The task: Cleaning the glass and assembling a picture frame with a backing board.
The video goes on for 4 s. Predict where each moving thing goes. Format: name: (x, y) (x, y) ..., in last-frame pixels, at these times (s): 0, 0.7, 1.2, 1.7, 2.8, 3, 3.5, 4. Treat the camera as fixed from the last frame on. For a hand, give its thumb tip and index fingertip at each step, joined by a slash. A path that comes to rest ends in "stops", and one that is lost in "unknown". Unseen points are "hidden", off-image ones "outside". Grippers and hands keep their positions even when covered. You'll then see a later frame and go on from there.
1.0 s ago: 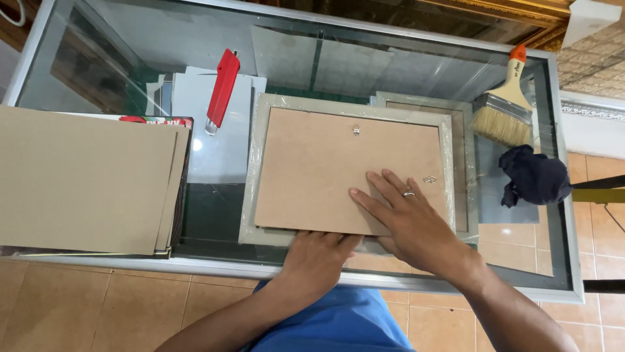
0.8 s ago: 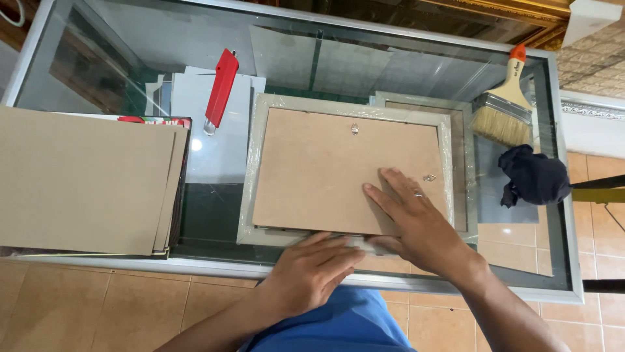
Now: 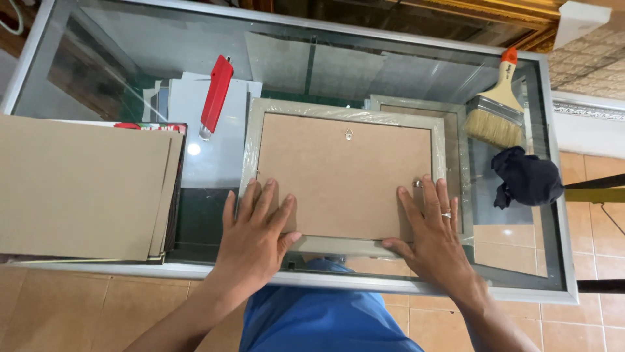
brown backing board with metal hangers: (344, 177) (345, 170) (345, 170) (345, 170) (345, 170) (345, 170) (345, 170) (367, 128)
pale grey picture frame: (343, 179) (343, 173) (344, 176) (345, 171) (344, 171) (345, 172) (345, 170) (368, 126)
left hand: (296, 232)/(290, 198) (293, 107)/(294, 108) (300, 111)/(297, 107) (256, 159)/(249, 162) (279, 222)/(281, 220) (274, 224)/(275, 222) (265, 197)/(258, 205) (263, 154)/(226, 131)
right hand: (383, 243)/(400, 194) (407, 124)/(410, 121) (409, 125)/(411, 123) (436, 176)/(440, 179) (401, 234)/(401, 226) (404, 239)/(404, 232) (414, 209)/(417, 209) (464, 172)/(496, 151)

